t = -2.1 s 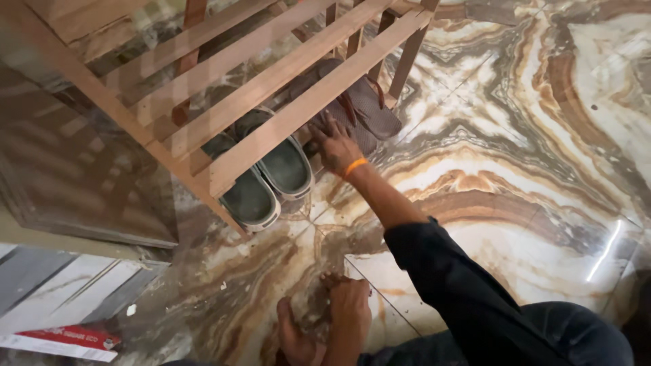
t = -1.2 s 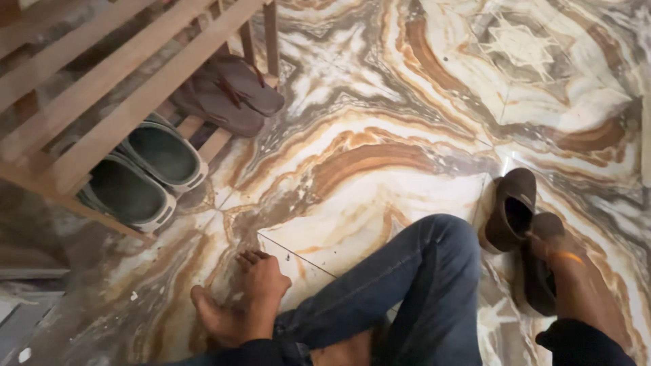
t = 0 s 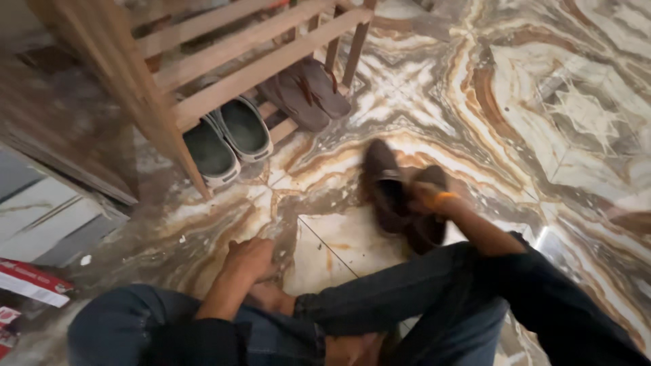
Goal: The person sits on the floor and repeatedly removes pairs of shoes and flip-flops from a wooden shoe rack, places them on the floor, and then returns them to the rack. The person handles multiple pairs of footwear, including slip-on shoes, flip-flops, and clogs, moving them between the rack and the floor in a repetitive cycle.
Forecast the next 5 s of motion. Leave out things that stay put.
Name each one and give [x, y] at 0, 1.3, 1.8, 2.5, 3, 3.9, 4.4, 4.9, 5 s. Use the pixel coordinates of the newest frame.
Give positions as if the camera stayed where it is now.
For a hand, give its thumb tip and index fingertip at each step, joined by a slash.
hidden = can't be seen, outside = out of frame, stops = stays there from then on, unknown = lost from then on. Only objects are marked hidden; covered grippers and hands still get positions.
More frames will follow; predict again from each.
brown slip-on shoe: [384, 186] [311, 214] [390, 194] [377, 199] [346, 203] [338, 207] [335, 210] [331, 209] [329, 208]
brown slip-on shoe: [427, 208] [398, 185] [318, 192] [304, 208] [300, 207] [297, 206] [293, 214] stops
left hand: [283, 265]/[272, 255] [309, 250]/[301, 222] [313, 230]/[305, 230] [301, 241]/[297, 257] [292, 238]/[290, 242] [298, 241]/[288, 232] [295, 236]/[281, 242] [303, 252]/[291, 237] [302, 254]/[292, 237]
right hand: [407, 199]/[415, 195] [412, 201]/[414, 209] [349, 212]/[349, 206] [352, 227]/[361, 228] [336, 248]/[346, 248] [351, 231]/[356, 235] [342, 237]/[359, 248] [338, 272]/[338, 254] [337, 271]/[337, 254]

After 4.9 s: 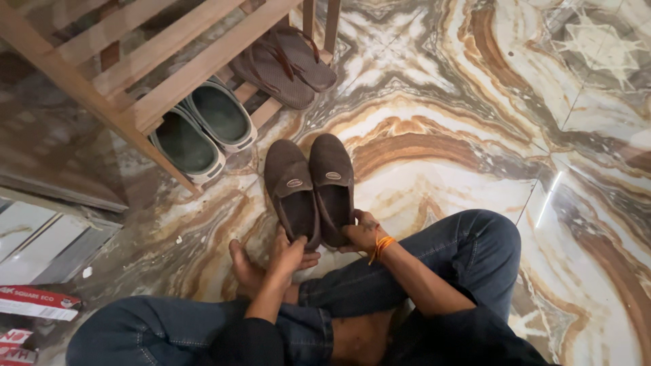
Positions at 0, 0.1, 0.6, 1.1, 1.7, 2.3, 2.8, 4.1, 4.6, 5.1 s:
brown slip-on shoe: [333, 188] [331, 188] [346, 135] outside [178, 4] stops
brown slip-on shoe: [292, 192] [291, 193] [291, 147] [131, 19] [114, 34] stops
green and grey clog: [186, 143] [186, 143] [186, 143] [186, 143] [186, 143] [186, 143] [186, 143] [192, 151] [275, 203] [314, 209]
green and grey clog: [220, 114] [220, 114] [220, 114] [220, 114] [220, 114] [220, 114] [220, 114] [213, 113] [281, 157] [338, 166]
left hand: [304, 238]/[292, 222] [303, 240]/[292, 223] [314, 219]/[290, 190] [198, 76]/[175, 60] [237, 154]/[203, 127] [313, 270]/[310, 259] [312, 275]/[310, 267] [239, 240]/[239, 231] [271, 236]/[269, 240] [235, 109]/[224, 92]
right hand: [344, 253]/[343, 235] [343, 252]/[342, 235] [371, 202]/[363, 173] [267, 26]/[257, 24] [259, 132]/[254, 129] [318, 266]/[323, 261] [318, 268]/[324, 262] [191, 144]/[186, 127] [300, 198]/[297, 193] [342, 208]/[336, 203]

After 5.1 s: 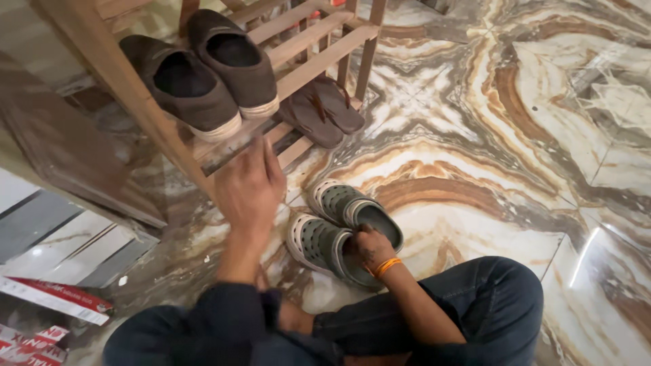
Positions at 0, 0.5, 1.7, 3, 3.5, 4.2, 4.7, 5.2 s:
brown slip-on shoe: [234, 61] [239, 50] [512, 135] [467, 154] stops
brown slip-on shoe: [183, 86] [181, 74] [490, 183] [533, 254] stops
green and grey clog: [331, 250] [335, 247] [593, 226] [594, 304] stops
green and grey clog: [356, 211] [362, 211] outside outside stops
pair of brown flip-flops: [321, 111] [321, 111] [321, 111] [321, 111] [318, 112] [335, 146] [525, 183] [522, 204]
left hand: [269, 156]/[261, 142] [289, 90]/[247, 77] [540, 159]/[512, 160] [344, 278]/[339, 269] [334, 281]/[329, 273] [345, 278]/[342, 270] [332, 296]/[324, 266] [337, 251]/[338, 246]
right hand: [358, 251]/[353, 245] [359, 258]/[352, 247] outside/[642, 217] [397, 254]/[400, 251] [317, 130]/[317, 112] [356, 143]/[354, 140] [532, 165]/[526, 162] [330, 260]/[321, 252]

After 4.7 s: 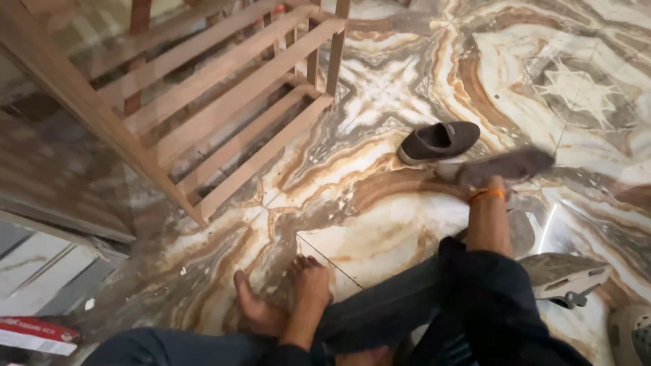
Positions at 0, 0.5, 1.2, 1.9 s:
pair of brown flip-flops: [498, 169] [502, 191] stops
left hand: [321, 291]/[311, 262] [324, 246]/[324, 241] [372, 273]/[370, 253] [297, 313]/[295, 275]
right hand: [505, 152]/[499, 149] [320, 256]/[310, 248] [359, 221]/[340, 219] [398, 160]/[413, 138]

